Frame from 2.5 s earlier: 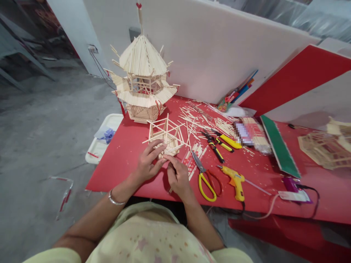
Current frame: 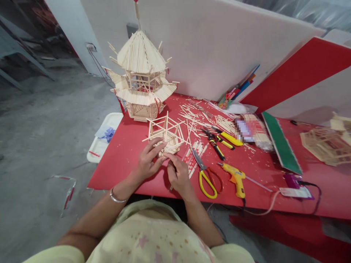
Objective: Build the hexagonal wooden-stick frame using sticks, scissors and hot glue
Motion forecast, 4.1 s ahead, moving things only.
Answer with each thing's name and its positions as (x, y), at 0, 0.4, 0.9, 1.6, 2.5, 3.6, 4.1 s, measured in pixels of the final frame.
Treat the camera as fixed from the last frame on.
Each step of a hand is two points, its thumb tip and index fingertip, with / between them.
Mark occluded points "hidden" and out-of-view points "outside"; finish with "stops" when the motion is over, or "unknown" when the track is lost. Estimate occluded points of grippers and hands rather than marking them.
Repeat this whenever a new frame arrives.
right hand: (170, 164)/(163, 153) (171, 163)/(163, 153) (174, 161)/(170, 156) (165, 157)/(165, 155) (166, 159)/(166, 155) (167, 159)/(165, 157) (170, 165)/(163, 156)

